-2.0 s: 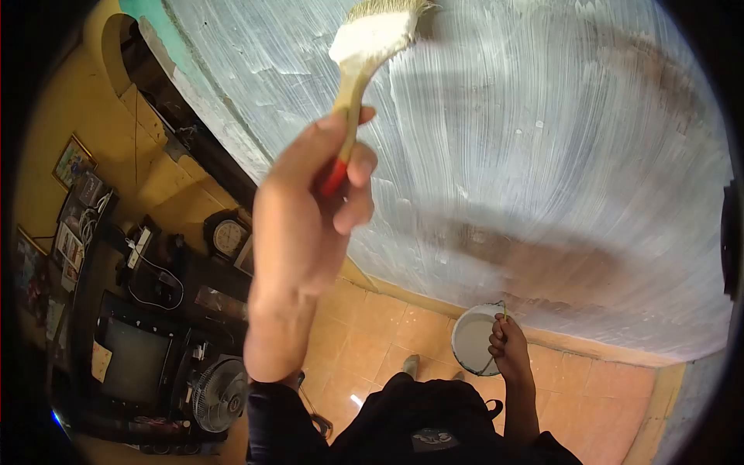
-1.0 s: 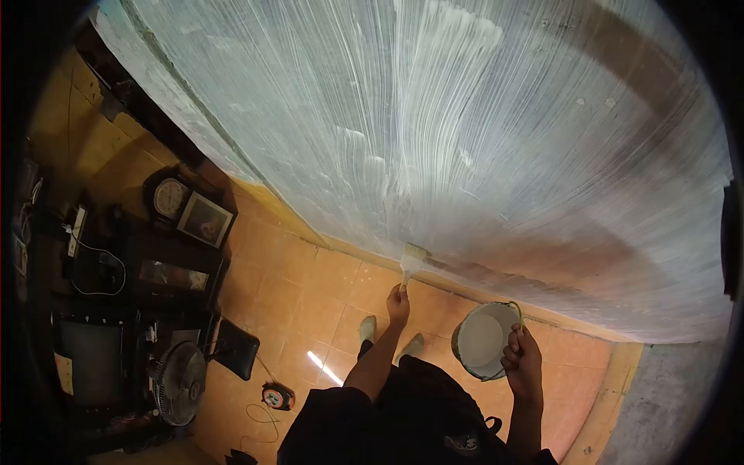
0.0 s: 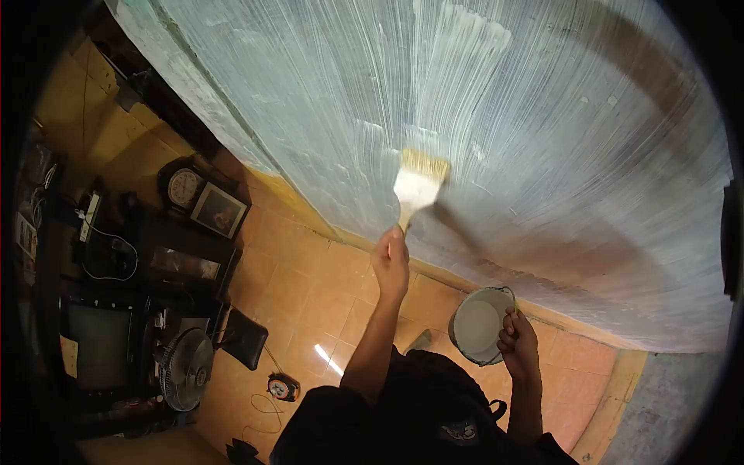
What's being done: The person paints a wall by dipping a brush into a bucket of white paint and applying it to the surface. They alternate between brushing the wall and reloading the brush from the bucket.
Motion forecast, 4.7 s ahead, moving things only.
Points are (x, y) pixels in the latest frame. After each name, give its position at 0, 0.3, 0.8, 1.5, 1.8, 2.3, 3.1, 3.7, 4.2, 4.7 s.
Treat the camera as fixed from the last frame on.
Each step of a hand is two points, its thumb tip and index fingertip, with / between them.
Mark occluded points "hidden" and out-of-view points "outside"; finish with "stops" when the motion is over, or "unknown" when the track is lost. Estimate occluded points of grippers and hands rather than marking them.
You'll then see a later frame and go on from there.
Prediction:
wooden paintbrush with red tip: (410, 202) (415, 250) (414, 227) hidden (500, 129) (434, 205) (391, 15) (393, 232) outside (377, 120)
left hand: (396, 232)/(406, 244) (406, 270)/(409, 269) (404, 240)/(411, 252) unknown
right hand: (517, 313)/(508, 310) (511, 313)/(504, 311) (510, 311)/(502, 309) (506, 307)/(499, 307) (509, 309)/(501, 308) (511, 313)/(505, 309) (504, 315)/(498, 313) (502, 317)/(496, 313) (490, 311)/(483, 309) (495, 313)/(487, 311)

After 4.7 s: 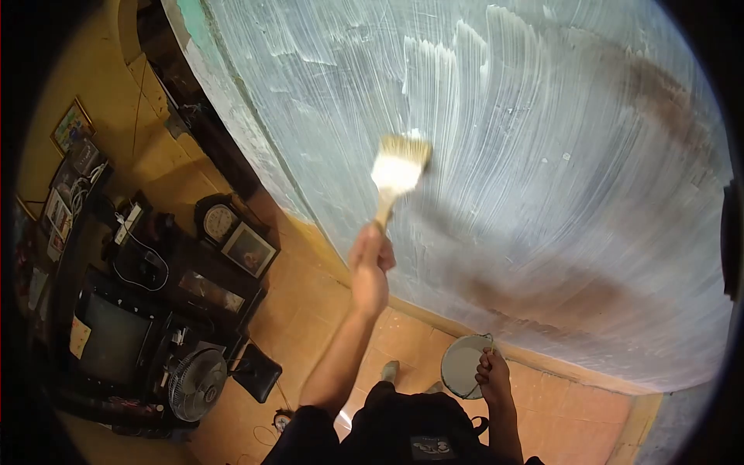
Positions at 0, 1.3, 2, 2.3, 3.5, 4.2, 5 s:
wooden paintbrush with red tip: (391, 191) (387, 165) (410, 285) (418, 190) (406, 83) (423, 277) (420, 305)
small paint bucket with handle: (470, 366) (460, 363) (458, 360) (462, 359) (464, 364) (452, 367) (453, 367)
left hand: (370, 228)/(389, 234) (371, 213)/(390, 202) (403, 306)/(411, 304) (398, 236)/(416, 222) (390, 134)/(415, 132) (417, 294)/(425, 291) (412, 319)/(413, 319)
right hand: (491, 352)/(485, 350) (481, 349)/(476, 347) (484, 350)/(479, 347) (484, 348)/(478, 346) (484, 352)/(478, 349) (474, 361)/(469, 360) unknown

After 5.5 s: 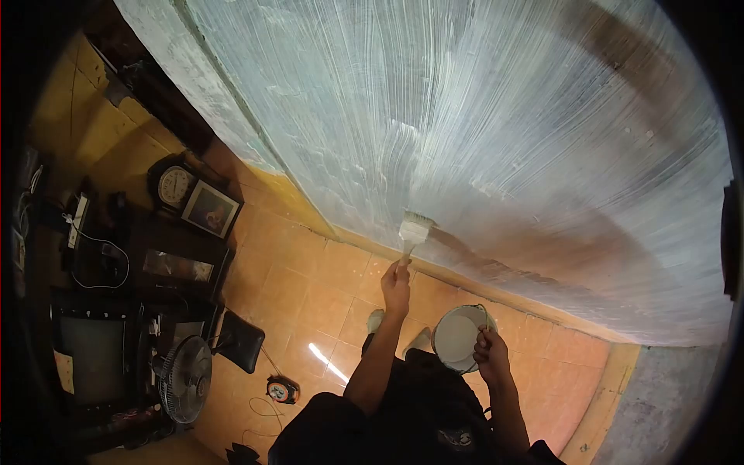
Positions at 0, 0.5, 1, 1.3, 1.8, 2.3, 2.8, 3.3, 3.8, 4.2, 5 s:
wooden paintbrush with red tip: (410, 239) (413, 250) (423, 252) (418, 241) (414, 264) (434, 255) (413, 269) (431, 239) (399, 288) (418, 310) (433, 304)
small paint bucket with handle: (464, 338) (464, 337) (470, 336) (466, 331) (469, 337) (472, 333) (468, 336) (467, 334) (465, 325) (449, 327) (449, 324)
left hand: (404, 263)/(411, 262) (407, 268)/(412, 270) (421, 264)/(426, 265) (415, 267)/(424, 268) (411, 276)/(413, 277) (429, 276)/(434, 274) (409, 281)/(412, 283) (423, 265)/(428, 267) (381, 292)/(380, 290) (407, 291)/(408, 297) (442, 287)/(428, 287)
right hand: (487, 330)/(481, 328) (489, 330)/(483, 329) (491, 327)/(485, 326) (488, 323)/(482, 322) (489, 328)/(483, 328) (493, 326)/(488, 325) (487, 329)/(482, 328) (484, 326)/(478, 325) (483, 313)/(473, 313) (494, 306)/(466, 311) (506, 291)/(461, 297)

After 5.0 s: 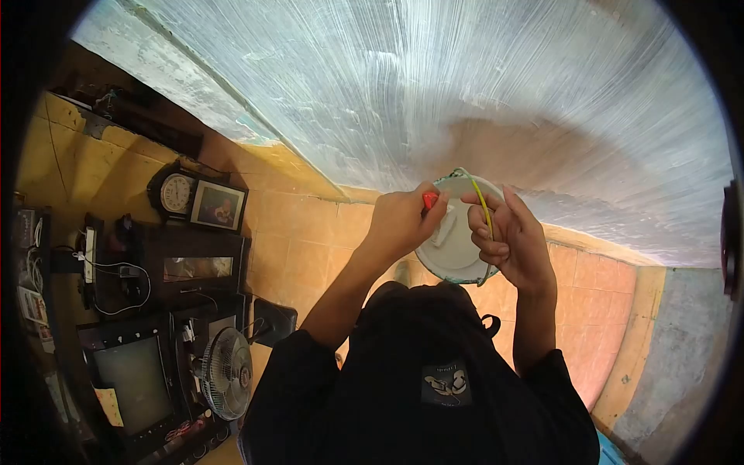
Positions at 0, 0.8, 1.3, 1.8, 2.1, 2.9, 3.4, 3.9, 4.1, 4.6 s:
wooden paintbrush with red tip: (441, 219) (428, 215) (424, 202) (409, 217) (386, 172) hidden (376, 127) hidden hidden (406, 116)
small paint bucket with handle: (459, 230) (455, 234) (444, 226) (444, 225) (463, 224) (420, 234) (433, 237) (450, 229) (449, 229) (465, 229)
left hand: (445, 199)/(433, 204) (437, 206)/(428, 205) (430, 212)/(424, 203) (409, 226)/(408, 209) (382, 208)/(385, 178) unknown
right hand: (509, 185)/(465, 200) (498, 193)/(462, 202) (486, 197)/(468, 196) (480, 187)/(466, 190) (483, 185)/(470, 187) (454, 206)/(444, 202) (460, 210)/(449, 207) (491, 200)/(470, 198) (493, 197)/(467, 198) (506, 192)/(479, 196)

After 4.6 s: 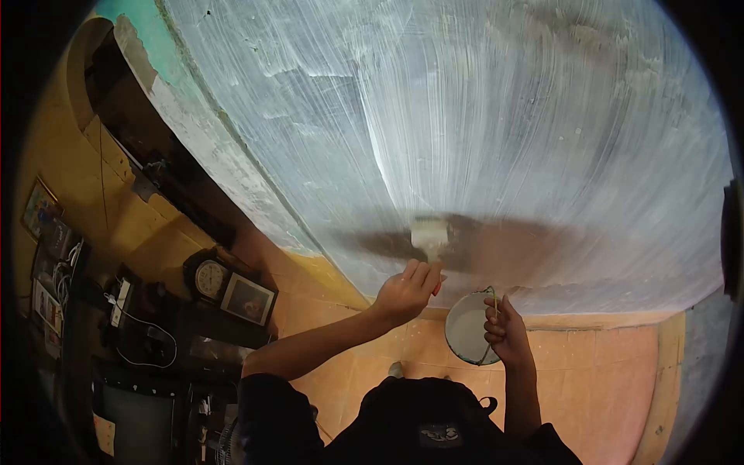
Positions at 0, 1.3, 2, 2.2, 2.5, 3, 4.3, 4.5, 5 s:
wooden paintbrush with red tip: (431, 248) (417, 277) (421, 253) (424, 284) (414, 276) (318, 98) (340, 86) (370, 79) (414, 276)
small paint bucket with handle: (477, 328) (466, 324) (471, 331) (476, 332) (477, 339) (472, 336) (478, 344) stops
left hand: (437, 279)/(438, 266) (415, 300)/(416, 289) (418, 285)/(419, 272) (423, 309)/(423, 296) (413, 293)/(415, 284) (311, 152)/(325, 125) (327, 131)/(340, 100) (361, 121)/(373, 90) (416, 299)/(415, 288)
right hand: (507, 296)/(487, 302) (495, 292)/(477, 298) (501, 302)/(484, 309) (504, 306)/(488, 313) (501, 312)/(487, 319) (496, 307)/(481, 315) (499, 315)/(486, 322) stops

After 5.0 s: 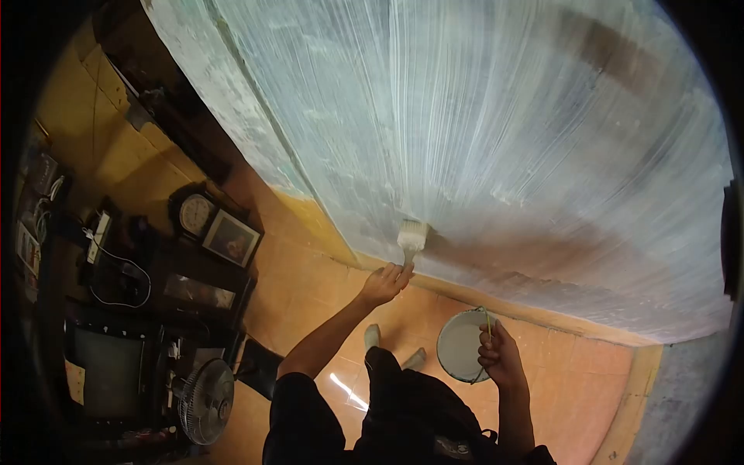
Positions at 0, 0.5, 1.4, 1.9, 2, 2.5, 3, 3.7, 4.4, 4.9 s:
wooden paintbrush with red tip: (410, 248) (403, 224) (416, 233) (413, 207) (418, 224) (412, 302) (435, 314) (448, 319) (444, 313) (414, 291)
small paint bucket with handle: (468, 345) (461, 341) (460, 343) (463, 345) (463, 345) (469, 343) (466, 339) (469, 339) (461, 327) (431, 295)
left hand: (408, 275)/(409, 263) (398, 258)/(402, 244) (414, 248)/(416, 235) (415, 244)/(416, 230) (421, 256)/(423, 243) (411, 309)/(408, 301) (422, 300)/(421, 302) (454, 321)/(449, 317) (447, 322)/(446, 313) (412, 310)/(413, 301)
right hand: (499, 322)/(483, 329) (495, 319)/(479, 325) (488, 322)/(476, 327) (492, 323)/(479, 330) (492, 325)/(480, 331) (498, 326)/(482, 331) (506, 313)/(480, 324) (505, 312)/(478, 321) (485, 305)/(472, 307) (466, 284)/(456, 281)

